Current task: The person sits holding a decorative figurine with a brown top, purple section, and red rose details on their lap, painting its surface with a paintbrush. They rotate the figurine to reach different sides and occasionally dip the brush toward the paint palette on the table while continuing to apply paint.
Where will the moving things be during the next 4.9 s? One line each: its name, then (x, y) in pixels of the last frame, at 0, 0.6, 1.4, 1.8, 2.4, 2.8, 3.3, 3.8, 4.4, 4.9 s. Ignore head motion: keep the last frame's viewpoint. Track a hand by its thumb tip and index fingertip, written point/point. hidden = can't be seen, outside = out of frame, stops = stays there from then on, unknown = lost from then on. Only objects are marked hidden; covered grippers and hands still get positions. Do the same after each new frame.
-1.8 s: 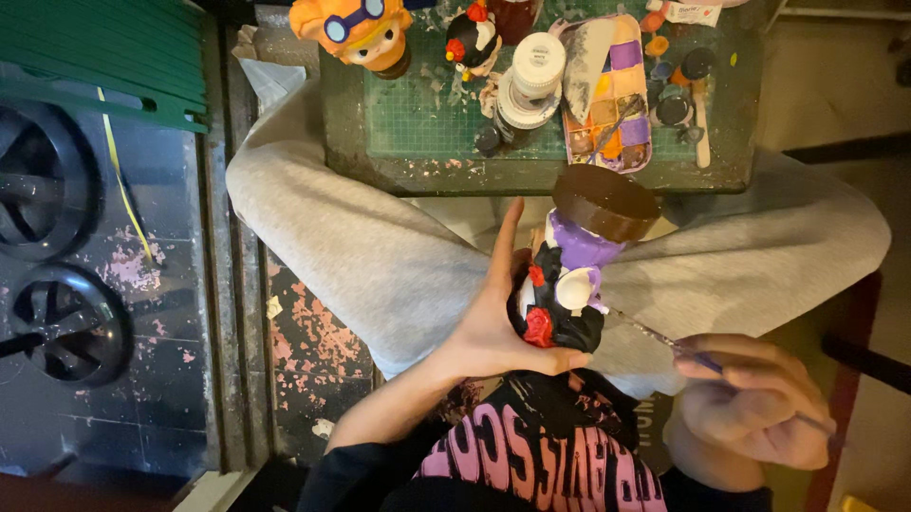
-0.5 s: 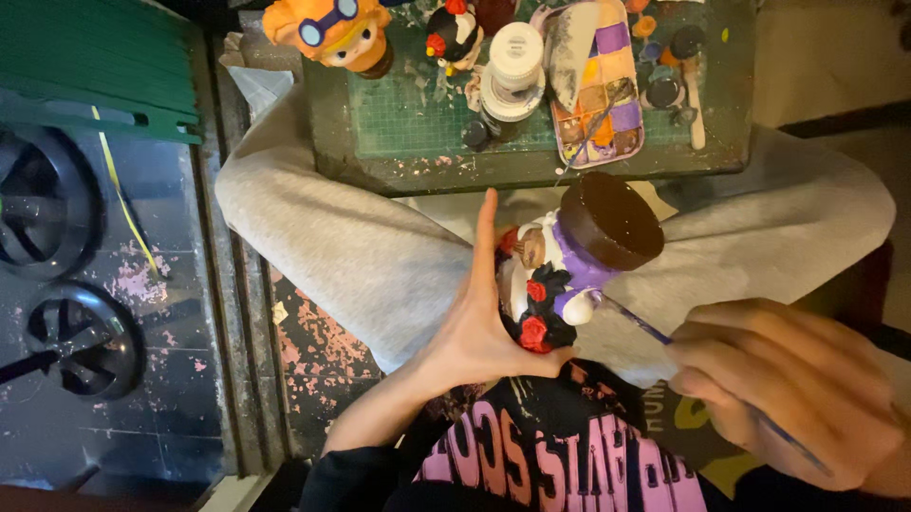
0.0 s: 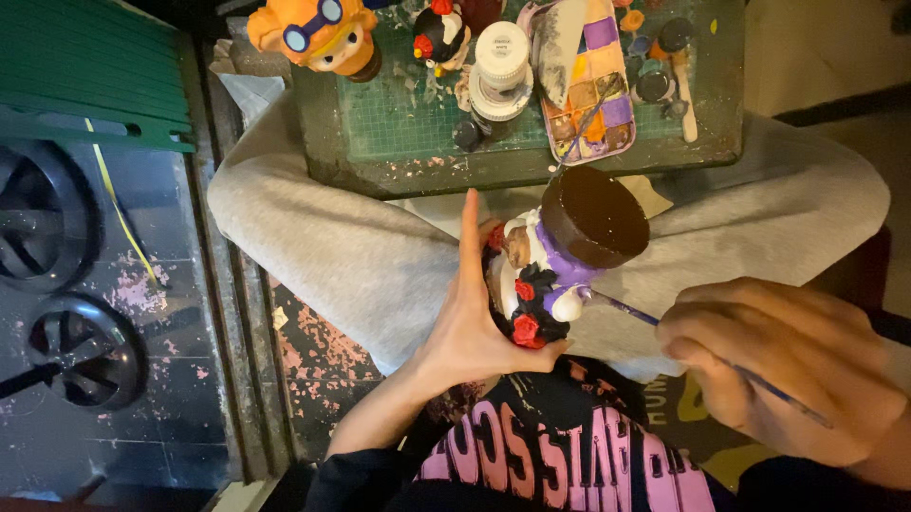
figurine with red roses, purple dress and brown base: (559, 262) (559, 261) (558, 263) (559, 263) (555, 261) (512, 252) (490, 261) (479, 247) (490, 229) (482, 227)
thin blue-handled paintbrush: (707, 356) (685, 376) (721, 366) (734, 340) (728, 362) (701, 404) (691, 225) (676, 140) (637, 105) (625, 89)
left hand: (560, 344)/(464, 190) (559, 349)/(469, 190) (557, 354)/(474, 191) (556, 356)/(477, 189) (551, 345)/(468, 190) (496, 305)/(498, 217) (475, 277)/(522, 271) (462, 257)/(513, 267) (478, 245)/(522, 239) (475, 239)/(510, 237)
right hand: (669, 344)/(678, 326) (658, 384)/(669, 340) (690, 346)/(682, 330) (742, 336)/(728, 317) (698, 358)/(705, 341) (712, 428)/(710, 410) (737, 274)/(731, 242) (670, 136)/(657, 144) (606, 106)/(620, 106) (610, 84)/(614, 94)

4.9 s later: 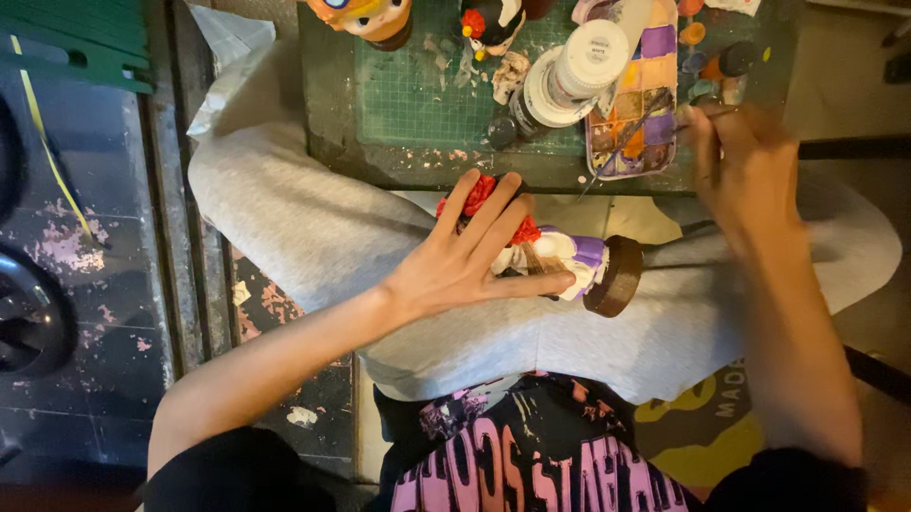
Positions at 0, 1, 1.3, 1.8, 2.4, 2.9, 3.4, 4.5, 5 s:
figurine with red roses, purple dress and brown base: (537, 253) (548, 301) (548, 304) (548, 304) (550, 302) (560, 308) (560, 311) (569, 319) (572, 322)
thin blue-handled paintbrush: (712, 119) (740, 411) (742, 386) (736, 399) (764, 347) (769, 361) (748, 386) (773, 401) (787, 412)
left hand: (519, 262)/(578, 274) (533, 290)/(600, 315) (534, 296)/(609, 315) (532, 295)/(617, 314) (526, 292)/(621, 308) (528, 300)/(619, 300) (522, 302)/(620, 296) (533, 314)/(636, 336) (540, 314)/(644, 335)
right hand: (696, 111)/(696, 122) (754, 440)/(756, 407) (731, 346)/(729, 356) (701, 395)/(700, 369) (735, 343)/(734, 325) (730, 331)/(739, 325) (698, 376)/(711, 354) (711, 387)/(721, 373) (731, 389)/(740, 380)

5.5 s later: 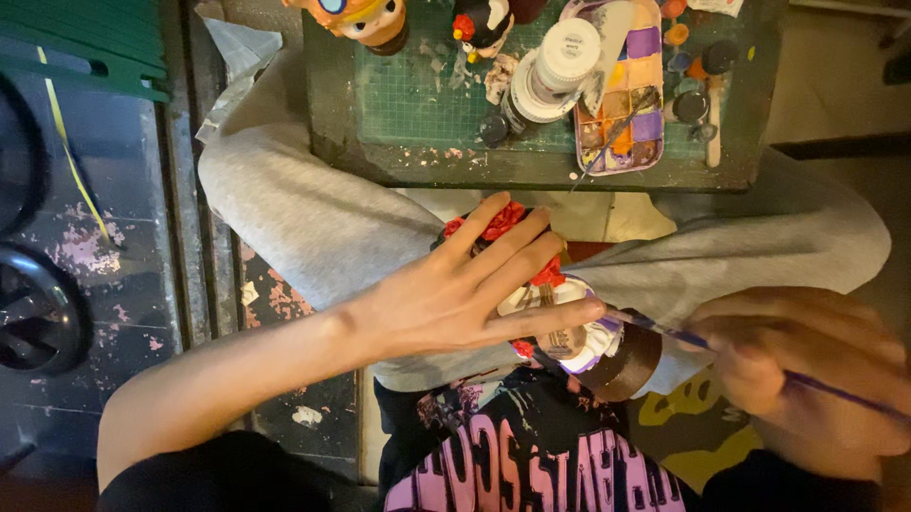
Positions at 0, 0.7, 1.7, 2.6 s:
thin blue-handled paintbrush: (762, 366) (769, 361) (768, 411) (717, 439)
left hand: (512, 299)/(605, 307) (517, 304)/(612, 317) (539, 328)/(623, 398) (543, 313)/(623, 365)
right hand: (732, 359)/(725, 351) (769, 351)/(755, 344) (720, 419)/(745, 389) (698, 474)/(721, 419)

